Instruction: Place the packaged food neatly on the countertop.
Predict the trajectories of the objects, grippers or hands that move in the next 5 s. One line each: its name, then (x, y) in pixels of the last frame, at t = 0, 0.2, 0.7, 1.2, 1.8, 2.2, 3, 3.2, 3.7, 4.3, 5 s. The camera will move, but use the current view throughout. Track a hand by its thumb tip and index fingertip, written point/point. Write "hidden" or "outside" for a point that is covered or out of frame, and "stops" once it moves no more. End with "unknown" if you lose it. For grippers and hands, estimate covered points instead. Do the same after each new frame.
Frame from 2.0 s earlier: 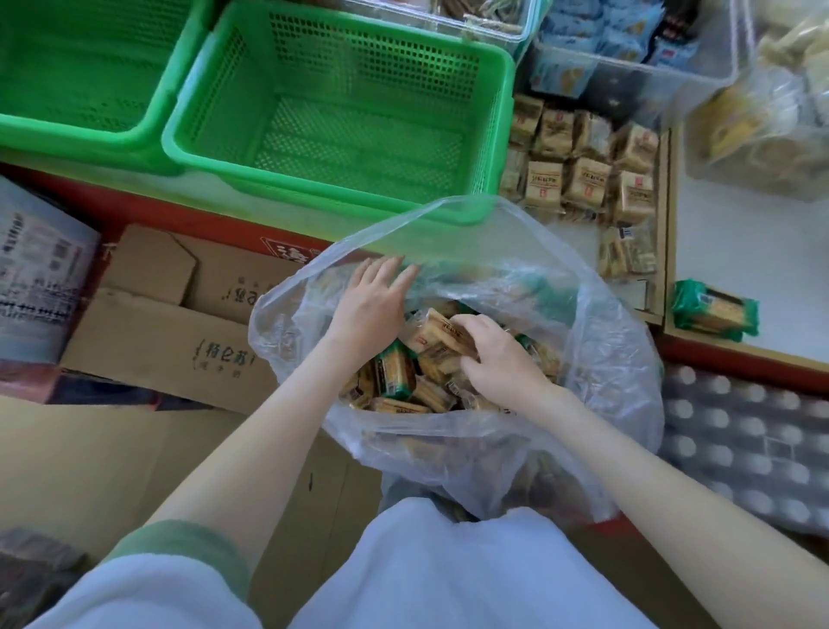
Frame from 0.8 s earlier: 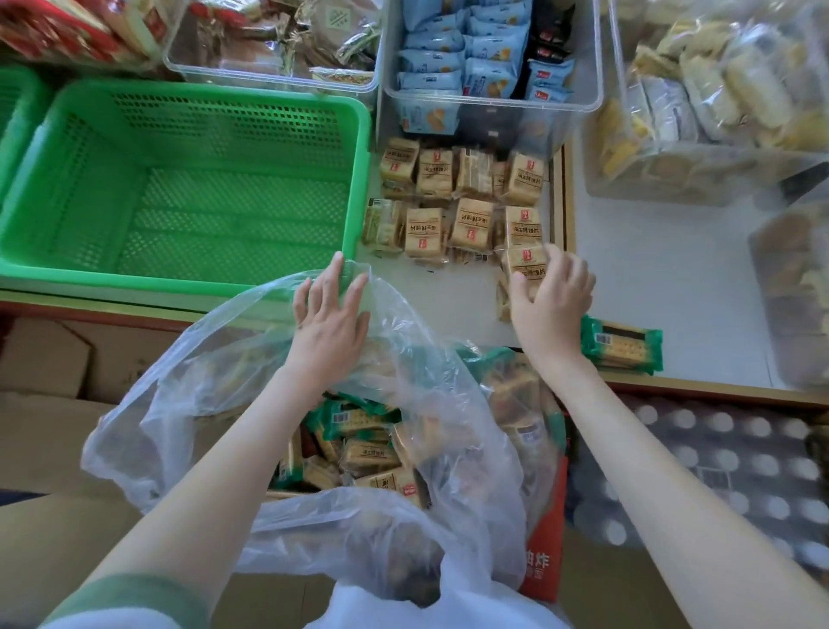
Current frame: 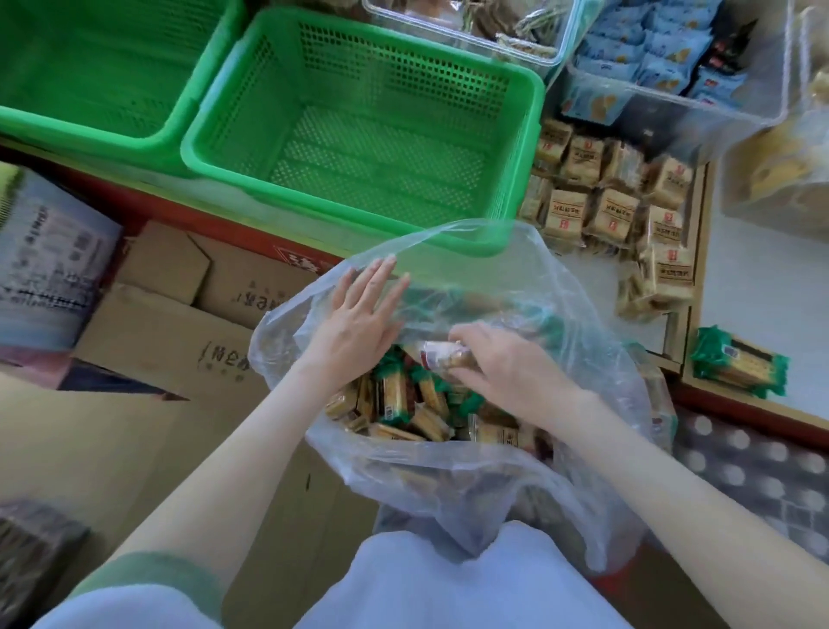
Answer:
translucent plastic bag of snacks: (460, 389) (450, 391) (451, 389) (456, 381) (461, 393) (461, 408) (459, 402) (459, 402) (467, 401) (464, 408) (482, 380)
tan cracker packet: (446, 354) (534, 236) (533, 244) (508, 247) (508, 247) (508, 247) hidden hidden hidden hidden hidden
tan cracker packet: hidden hidden hidden hidden (565, 401) (561, 420) (522, 245) (515, 242) (499, 249) stops
tan cracker packet: hidden hidden hidden hidden hidden (555, 433) (555, 433) (555, 433) (531, 405) (531, 418) (550, 240)
left hand: (398, 317)/(399, 275) (429, 284)/(433, 240) (440, 277)/(456, 220) (456, 278)/(469, 214) (508, 430)/(527, 362) (507, 422)/(523, 365) (477, 272)/(489, 214) (468, 285)/(481, 226) (471, 294)/(496, 235) (502, 368)/(517, 333) (511, 249)/(505, 220)
right hand: (446, 364)/(446, 333) (555, 238)/(571, 217) (532, 253)/(557, 244) (556, 222)/(557, 195) (566, 431)/(572, 368) (582, 429)/(554, 380) (505, 249)/(550, 235) (498, 244)/(537, 224) (540, 410)/(544, 371) (559, 418)/(527, 380) (546, 249)/(573, 217)

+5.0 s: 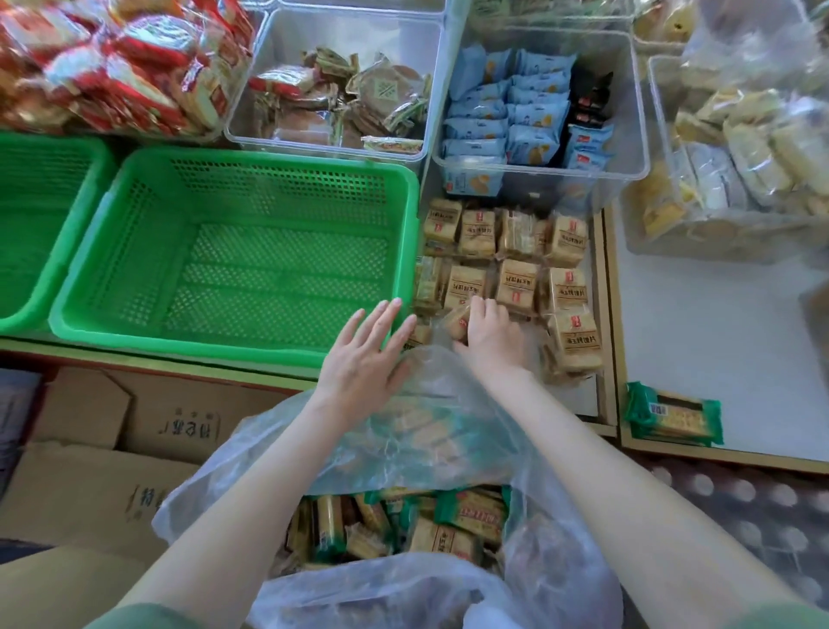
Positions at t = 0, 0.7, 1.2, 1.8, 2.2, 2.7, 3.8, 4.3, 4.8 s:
translucent plastic bag of snacks: (402, 506) (402, 506) (401, 539) (386, 536) (393, 537) (403, 605) (394, 544) (405, 588) (420, 627)
tan cracker packet: (459, 322) (446, 336) (453, 348) (453, 348) (453, 348) (453, 348) hidden hidden hidden
tan cracker packet: (443, 541) (443, 541) (443, 541) (443, 541) (451, 544) (458, 498) (449, 342) stops
left hand: (408, 353)/(402, 319) (411, 354)/(406, 319) (431, 438)/(434, 396) outside/(454, 514) (426, 617)/(423, 527) (420, 584)/(413, 519) (429, 580)/(430, 525) outside outside
right hand: (453, 335)/(474, 297) (467, 352)/(459, 309) (480, 382)/(461, 333) (497, 581)/(504, 479) (458, 590)/(466, 524) (468, 559)/(467, 497) (454, 541)/(455, 491) outside/(614, 613) outside/(611, 598)

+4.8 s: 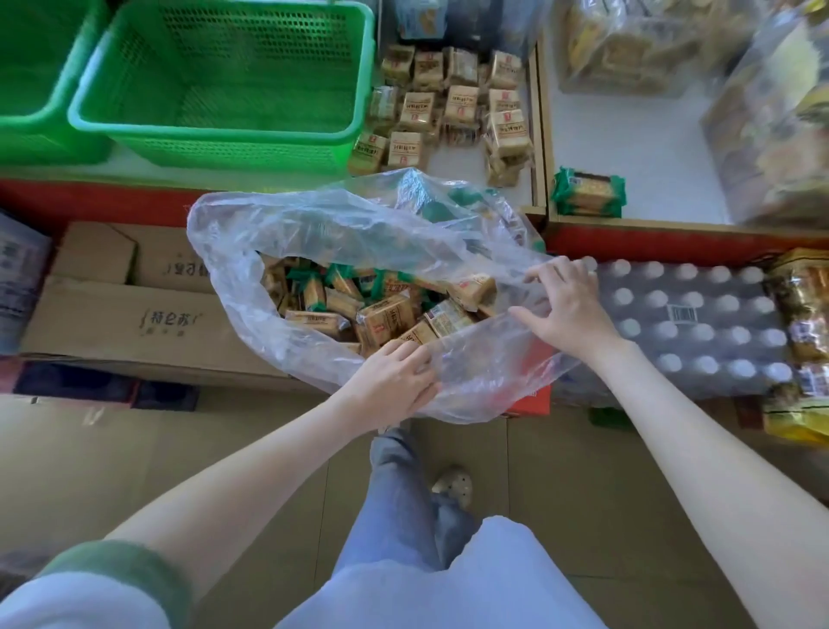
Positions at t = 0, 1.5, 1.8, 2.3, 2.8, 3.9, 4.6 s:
translucent plastic bag of snacks: (382, 298) (382, 312) (387, 289) (394, 312) (396, 319) (389, 297) (372, 290)
tan cracker packet: (473, 292) (462, 291) (455, 103) (403, 131) stops
green-ended cracker packet: hidden (412, 233) (412, 233) (412, 233) (412, 233) (418, 224) (587, 164)
left hand: (441, 377)/(428, 376) (438, 209)/(448, 199) (390, 158)/(391, 131) (373, 188)/(371, 135) (368, 248)/(384, 207) (406, 191)/(414, 175) (536, 165)/(529, 147)
right hand: (512, 308)/(527, 278) (488, 283)/(456, 264) (435, 127)/(463, 96) (376, 130)/(420, 129) (448, 217)/(443, 188) (443, 220)/(431, 203) (606, 147)/(596, 149)

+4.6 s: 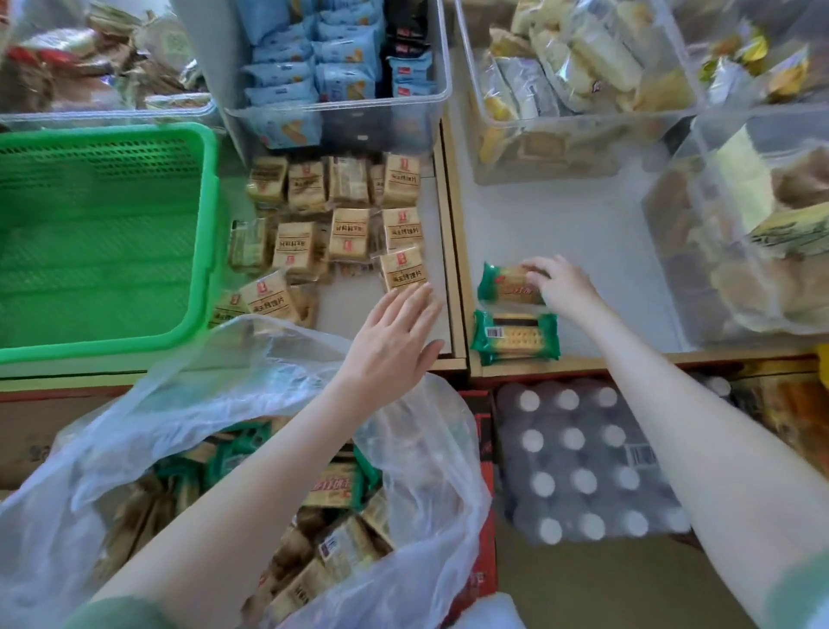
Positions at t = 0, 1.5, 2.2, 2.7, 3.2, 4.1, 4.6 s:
translucent plastic bag of snacks: (259, 486) (259, 486) (250, 494) (256, 496) (303, 480) (250, 492) (247, 507)
green-ended cracker packet: (332, 485) (423, 410) (586, 331) (591, 341) (591, 341) hidden hidden
green-ended cracker packet: hidden (283, 513) (283, 513) (283, 513) (267, 494) (596, 331) (599, 343)
left hand: (438, 337)/(432, 302) (335, 367)/(344, 329) (459, 375)/(451, 366) (346, 435)/(349, 390) (211, 447)/(265, 389) (478, 400)/(471, 381) (433, 380)/(432, 367)
right hand: (532, 269)/(523, 264) (399, 448)/(411, 378) (574, 346)/(584, 308) (342, 498)/(308, 474) (320, 493)/(288, 449) (622, 326)/(608, 303) (574, 318)/(568, 283)

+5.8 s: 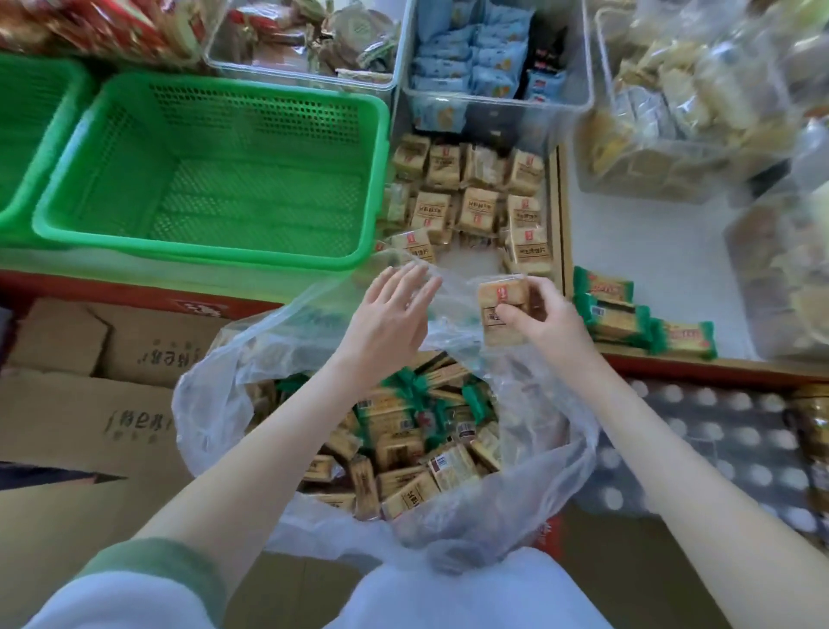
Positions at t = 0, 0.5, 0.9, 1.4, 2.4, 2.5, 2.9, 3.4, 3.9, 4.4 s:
translucent plastic bag of snacks: (389, 421) (385, 438) (393, 443) (397, 432) (338, 414) stops
tan cracker packet: (504, 309) (468, 251) (455, 272) stops
green-ended cracker packet: hidden (444, 378) (444, 378) (424, 403) (691, 331) (689, 324) (674, 313) (668, 333) (662, 298) (677, 306)
left hand: (420, 314)/(426, 282) (415, 332)/(408, 306) (409, 332)/(404, 302) (387, 358)/(389, 318) (608, 334)/(622, 304) (611, 334)/(631, 297) (598, 322)/(626, 293) (603, 334)/(619, 300) (624, 329)/(627, 288) (579, 326)/(574, 307)
right hand: (497, 305)/(506, 279) (473, 255)/(483, 236) (463, 276)/(466, 269) (423, 392)/(419, 383) (718, 321)/(701, 306) (693, 322)/(687, 296) (680, 332)/(676, 285) (692, 351)/(669, 307) (647, 313)/(654, 275) (645, 310)/(656, 264)

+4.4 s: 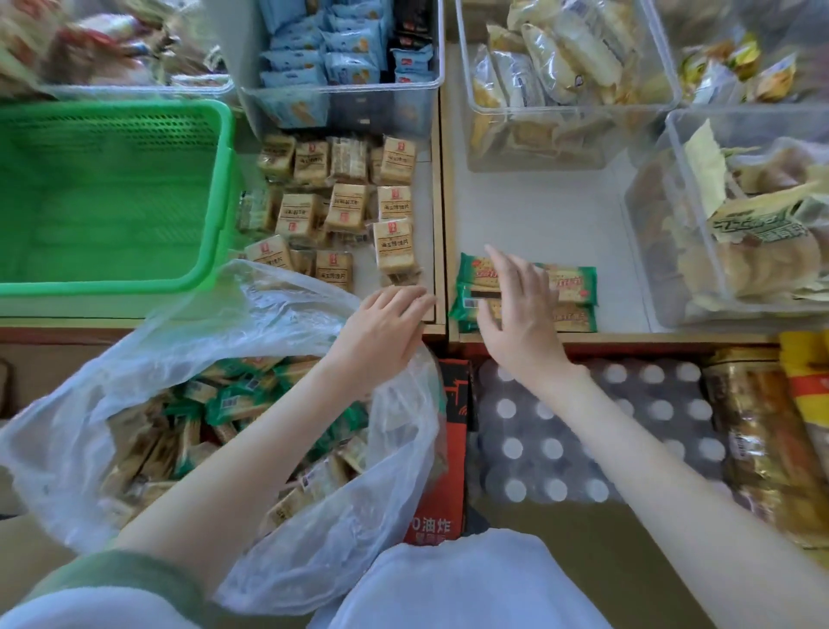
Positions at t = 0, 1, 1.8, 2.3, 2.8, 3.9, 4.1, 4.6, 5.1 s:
translucent plastic bag of snacks: (233, 434) (255, 437) (236, 418) (226, 436) (245, 435) (291, 427) (284, 423) (241, 430) (241, 430)
green-ended cracker packet: hidden (305, 384) (486, 264) stops
green-ended cracker packet: hidden hidden hidden hidden (324, 392) (306, 410) (299, 412) (533, 251) (562, 311)
left hand: (420, 323)/(425, 302) (251, 378)/(261, 330) (407, 307)/(410, 297) (284, 355)/(294, 321) (258, 373)/(282, 325) (210, 392)/(231, 354) (233, 381)/(245, 346) (415, 322)/(420, 292) (472, 327)/(501, 294)
right hand: (485, 299)/(490, 248) (323, 389)/(312, 346) (486, 270)/(479, 244) (303, 387)/(284, 369) (351, 415)/(333, 390) (326, 444)/(288, 414) (312, 430)/(290, 422) (546, 272)/(552, 251) (579, 308)/(575, 287)

